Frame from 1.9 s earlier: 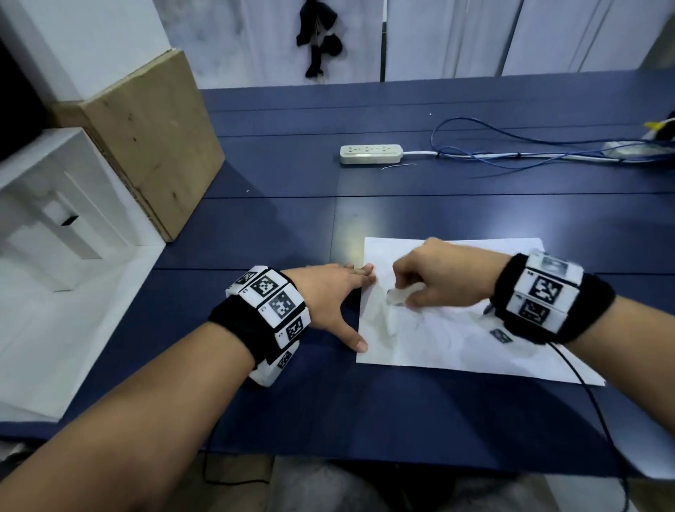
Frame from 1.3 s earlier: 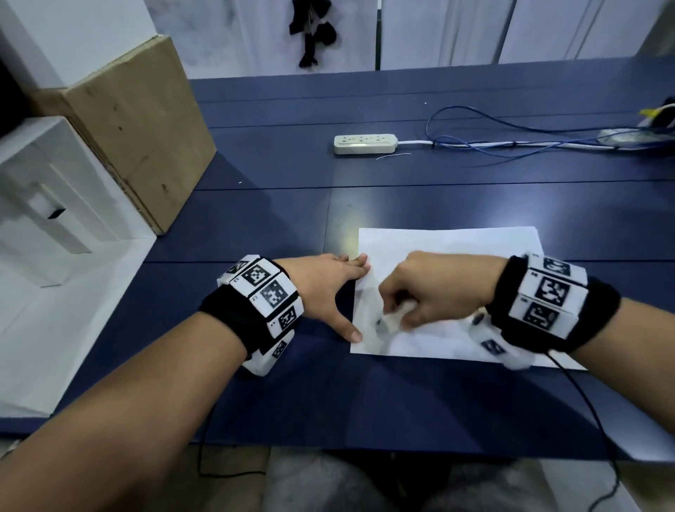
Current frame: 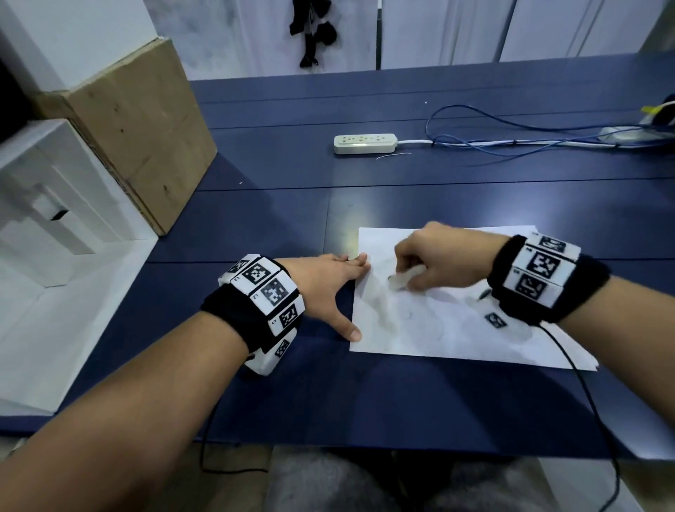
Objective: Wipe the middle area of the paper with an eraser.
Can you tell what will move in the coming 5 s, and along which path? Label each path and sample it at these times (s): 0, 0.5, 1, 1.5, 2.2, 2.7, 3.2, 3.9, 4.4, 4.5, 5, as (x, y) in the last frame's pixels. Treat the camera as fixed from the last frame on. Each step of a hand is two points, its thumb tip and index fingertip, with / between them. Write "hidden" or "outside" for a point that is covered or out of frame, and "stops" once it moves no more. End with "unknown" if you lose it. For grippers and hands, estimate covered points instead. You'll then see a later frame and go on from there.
white eraser: (405, 277) (410, 270) (407, 302) (404, 325) (411, 295) (409, 333) (410, 315) (413, 307) (412, 333) (411, 314) (414, 286)
left hand: (358, 338)/(367, 259) (359, 339)/(378, 267) (369, 331)/(381, 272) (369, 332)/(379, 273) (368, 330)/(374, 262) stops
right hand: (407, 287)/(402, 276) (412, 276)/(411, 268) (412, 313)/(407, 303) (412, 332)/(403, 323) (416, 306)/(408, 295) (418, 341)/(407, 329) (415, 323)/(408, 312) (419, 314)/(411, 303) (421, 341)/(411, 329) (418, 320)/(407, 309) (417, 296)/(410, 285)

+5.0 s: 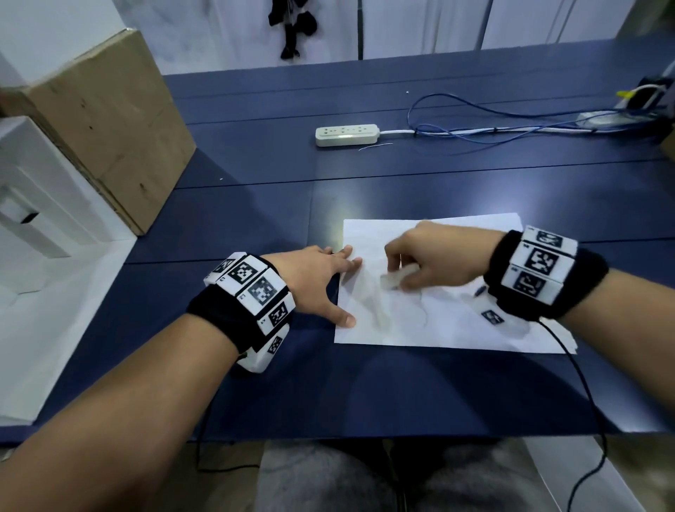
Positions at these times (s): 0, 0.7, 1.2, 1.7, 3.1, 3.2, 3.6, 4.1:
white eraser: (398, 277) (401, 309) (403, 296) (408, 261) (411, 307) (411, 306) (412, 322) (408, 297)
right hand: (400, 286)/(393, 276) (406, 311)/(399, 302) (407, 303)/(400, 292) (408, 274)/(408, 264) (417, 312)/(410, 303) (415, 315)/(406, 303) (416, 330)/(405, 319) (409, 308)/(403, 297)

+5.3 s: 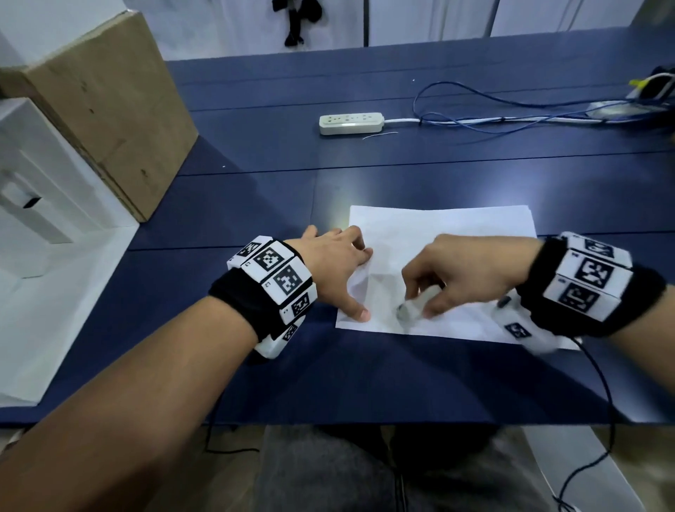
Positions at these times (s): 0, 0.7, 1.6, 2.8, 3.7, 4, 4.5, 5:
white eraser: (417, 305) (420, 316) (422, 307) (424, 301) (432, 306) (432, 284) (436, 311) (433, 297)
left hand: (373, 318)/(367, 257) (372, 319)/(360, 265) (372, 320)/(361, 265) (380, 312)/(383, 259) (376, 316)/(373, 254) (376, 317)/(372, 257) (375, 318)/(372, 257) (375, 318)/(377, 253)
right hand: (421, 312)/(412, 301) (427, 322)/(420, 310) (430, 317)/(420, 307) (431, 307)/(421, 298) (439, 316)/(430, 306) (435, 296)/(430, 286) (444, 319)/(437, 310) (438, 306)/(430, 295)

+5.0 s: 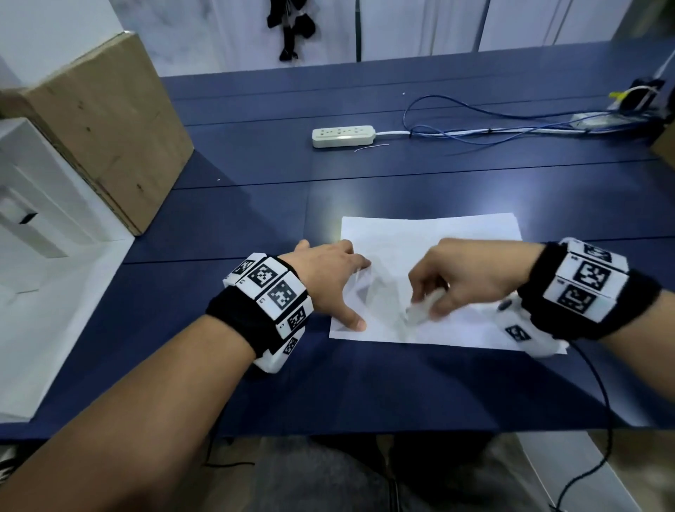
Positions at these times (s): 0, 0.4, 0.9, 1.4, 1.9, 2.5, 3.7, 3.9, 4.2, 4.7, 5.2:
white eraser: (423, 306) (429, 307) (425, 272) (426, 263) (431, 302) (431, 275) (424, 305) (424, 272) (425, 264) (431, 267) (433, 316)
right hand: (428, 315)/(421, 303) (435, 312)/(423, 304) (420, 281)/(423, 270) (423, 270)/(426, 263) (438, 309)/(432, 302) (429, 284)/(432, 276) (427, 312)/(421, 303) (425, 281)/(426, 274) (417, 274)/(427, 267) (424, 276)/(435, 268) (441, 322)/(433, 312)

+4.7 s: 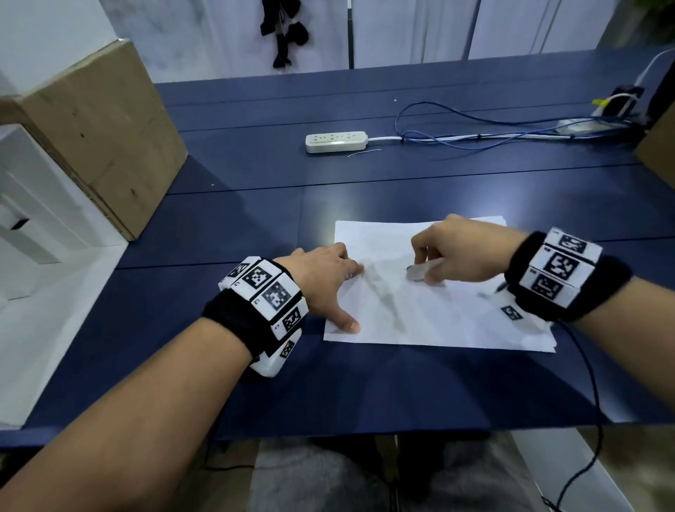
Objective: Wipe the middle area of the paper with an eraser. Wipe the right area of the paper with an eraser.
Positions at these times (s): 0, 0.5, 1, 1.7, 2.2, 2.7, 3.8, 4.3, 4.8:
white eraser: (423, 269) (425, 317) (430, 303) (452, 285) (480, 231) (439, 229) (444, 236) (445, 226) (449, 234)
left hand: (360, 328)/(362, 267) (360, 329)/(361, 265) (361, 328)/(362, 265) (365, 325)/(363, 264) (427, 268)/(416, 233) (419, 278)/(411, 241) (405, 286)/(405, 234) stops
right hand: (416, 278)/(427, 271) (433, 323)/(425, 313) (430, 310)/(425, 301) (453, 299)/(443, 282) (479, 241)/(477, 231) (429, 234)/(438, 230) (433, 241)/(442, 240) (436, 229)/(447, 230) (443, 235)/(454, 236)

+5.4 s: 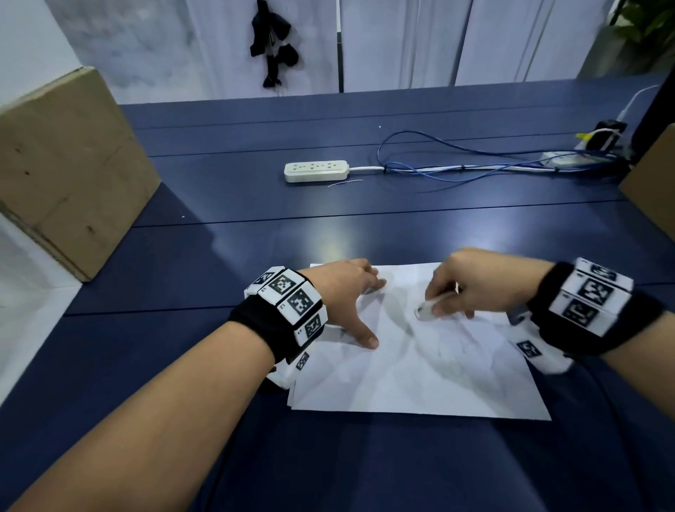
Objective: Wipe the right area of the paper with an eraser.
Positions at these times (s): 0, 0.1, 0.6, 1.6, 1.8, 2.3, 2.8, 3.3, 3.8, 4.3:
white eraser: (433, 306) (430, 277) (434, 271) (432, 313) (434, 268) (438, 278) (439, 309) (442, 308) (440, 278) (440, 264)
right hand: (429, 309)/(434, 308) (423, 281)/(432, 282) (419, 274)/(439, 278) (433, 320)/(434, 316) (421, 273)/(438, 273) (430, 285)/(442, 284) (439, 315)/(439, 311) (442, 313)/(443, 309) (432, 288)/(443, 285) (430, 271)/(443, 271)

